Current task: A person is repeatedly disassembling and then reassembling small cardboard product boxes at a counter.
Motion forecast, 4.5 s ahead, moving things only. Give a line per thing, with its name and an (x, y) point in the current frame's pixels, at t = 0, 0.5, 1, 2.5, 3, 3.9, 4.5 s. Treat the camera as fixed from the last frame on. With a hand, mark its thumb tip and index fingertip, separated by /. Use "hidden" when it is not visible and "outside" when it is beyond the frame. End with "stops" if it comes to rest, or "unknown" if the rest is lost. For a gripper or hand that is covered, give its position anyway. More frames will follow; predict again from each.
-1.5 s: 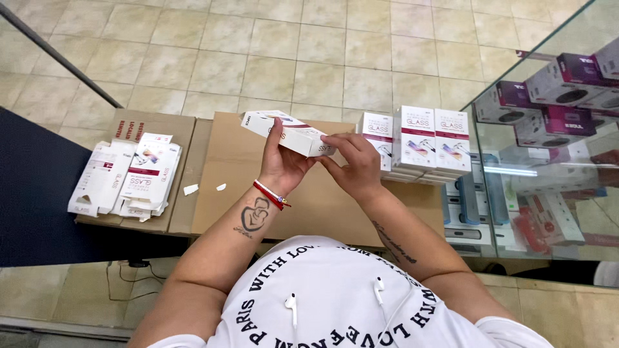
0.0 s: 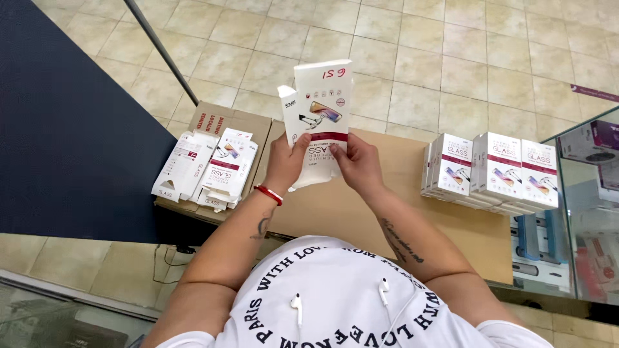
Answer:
white tempered glass box: (320, 121) (277, 126) (191, 134) (187, 166) stops
white tempered glass box: (503, 164) (503, 164) (503, 164) (503, 164) (508, 162) (409, 138) (361, 141)
left hand: (310, 132)/(309, 139) (252, 140)/(249, 130) (184, 160)/(184, 143) (464, 205)/(483, 194) (470, 196)/(495, 173) (437, 138)/(412, 121) (346, 123)/(367, 125)
right hand: (332, 147)/(330, 143) (281, 156)/(279, 148) (247, 176)/(246, 156) (513, 211)/(523, 194) (504, 197)/(517, 187) (470, 180)/(468, 154) (395, 164)/(407, 162)

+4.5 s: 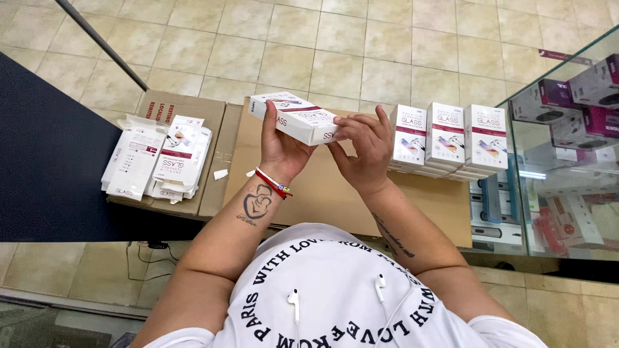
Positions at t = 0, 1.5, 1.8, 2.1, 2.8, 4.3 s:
white tempered glass box: (295, 117) (208, 121) (206, 146) (212, 157) (171, 141) (175, 158)
left hand: (268, 97)/(300, 100) (175, 120)/(180, 118) (176, 139)/(182, 142) (186, 155)/(186, 151) (150, 167)/(147, 147) (400, 180)/(413, 161)
right hand: (326, 137)/(334, 133) (202, 139)/(205, 134) (198, 122)/(201, 122) (198, 128)/(201, 132) (201, 161)/(206, 143) (482, 175)/(494, 148)

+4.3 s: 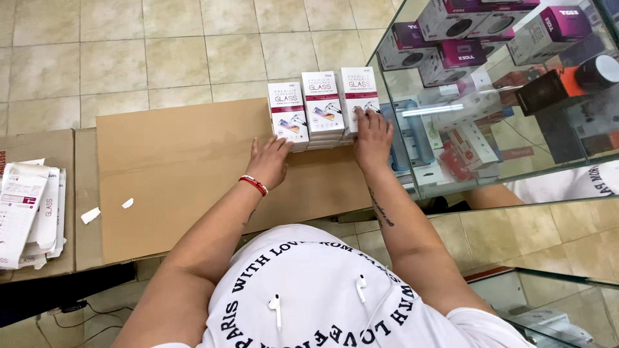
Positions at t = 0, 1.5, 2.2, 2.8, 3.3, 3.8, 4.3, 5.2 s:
white tempered glass box: (360, 97) (148, 136) (67, 143) (47, 138) (12, 144) (53, 154) (70, 197) outside
left hand: (284, 166)/(292, 143) (127, 133)/(167, 128) (28, 145)/(69, 125) (19, 145)/(39, 140) outside/(1, 150) (27, 169)/(35, 172) (33, 212)/(37, 216) outside
right hand: (359, 139)/(359, 109) (190, 156)/(186, 138) (114, 186)/(79, 171) (123, 200)/(110, 196) (112, 199)/(84, 177) (89, 183)/(90, 179) outside/(10, 171) (13, 209)/(17, 181)

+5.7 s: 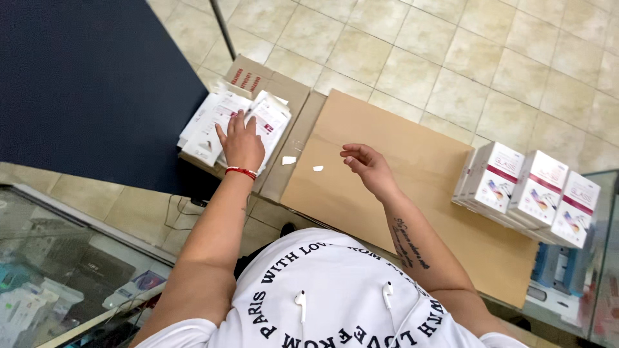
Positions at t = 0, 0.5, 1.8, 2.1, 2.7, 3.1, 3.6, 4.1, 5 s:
white tempered glass box: (541, 188) (541, 188) (519, 179) (482, 170) (427, 151) (417, 140) (410, 127) (434, 147) (422, 152)
left hand: (257, 138)/(252, 119) (409, 187)/(417, 181) (536, 217)/(538, 162) (499, 168)/(484, 164) (435, 145)/(432, 150) (430, 138)/(426, 145) (419, 148)/(413, 128) (443, 184)/(457, 142) (442, 180)/(492, 154)
right hand: (348, 160)/(345, 146) (465, 205)/(469, 192) outside/(596, 206) (521, 219)/(549, 203) (464, 188)/(486, 183) (460, 172)/(482, 163) (497, 158)/(469, 148) (470, 168)/(492, 148) (479, 178)/(494, 155)

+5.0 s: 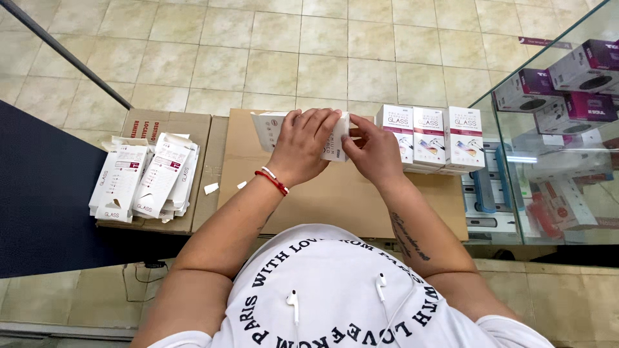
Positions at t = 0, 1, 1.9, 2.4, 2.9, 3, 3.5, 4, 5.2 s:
white tempered glass box: (302, 134) (289, 144) (200, 147) (176, 181) (135, 176) (102, 156) (119, 165) (113, 177) (113, 177)
white tempered glass box: (465, 137) (465, 137) (465, 137) (465, 137) (465, 137) (465, 137) (465, 137) (465, 137) (479, 140)
left hand: (324, 152)/(340, 113) (309, 163)/(322, 118) (175, 163)/(174, 157) (145, 191)/(146, 186) (99, 188)/(98, 181) (81, 181)/(78, 169) (127, 177)/(110, 161) (239, 162)/(239, 152) (407, 178)/(421, 156)
right hand: (344, 138)/(348, 114) (333, 137)/(332, 126) (214, 159)/(210, 155) (145, 160)/(156, 162) (133, 184)/(151, 173) (144, 182)/(155, 168) (189, 177)/(188, 169) (283, 167)/(280, 159) (482, 175)/(492, 161)

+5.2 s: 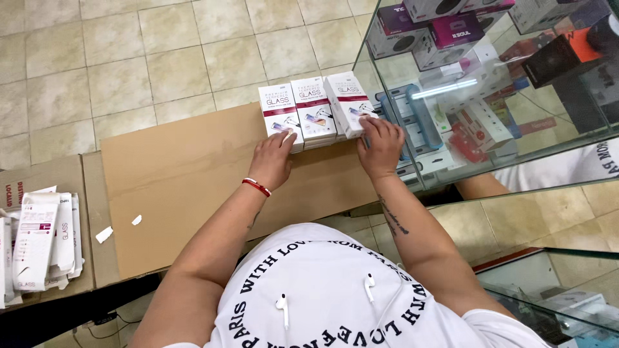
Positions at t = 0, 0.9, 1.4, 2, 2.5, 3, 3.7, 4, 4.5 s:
white tempered glass box: (350, 102) (243, 134) (205, 146) (160, 123) (118, 130) (101, 136) (115, 184) (79, 192) (48, 209)
left hand: (290, 164)/(295, 137) (224, 123)/(251, 122) (166, 139)/(205, 133) (129, 142)/(149, 130) (77, 150)/(106, 133) (66, 155)/(83, 141) (78, 212)/(89, 196) (42, 221)/(49, 210) outside
right hand: (359, 138)/(360, 122) (282, 168)/(283, 142) (239, 172)/(241, 171) (206, 192)/(204, 198) (182, 190)/(170, 179) (157, 209)/(137, 206) (106, 181)/(89, 144) (64, 193)/(74, 178) (8, 216)/(22, 208)

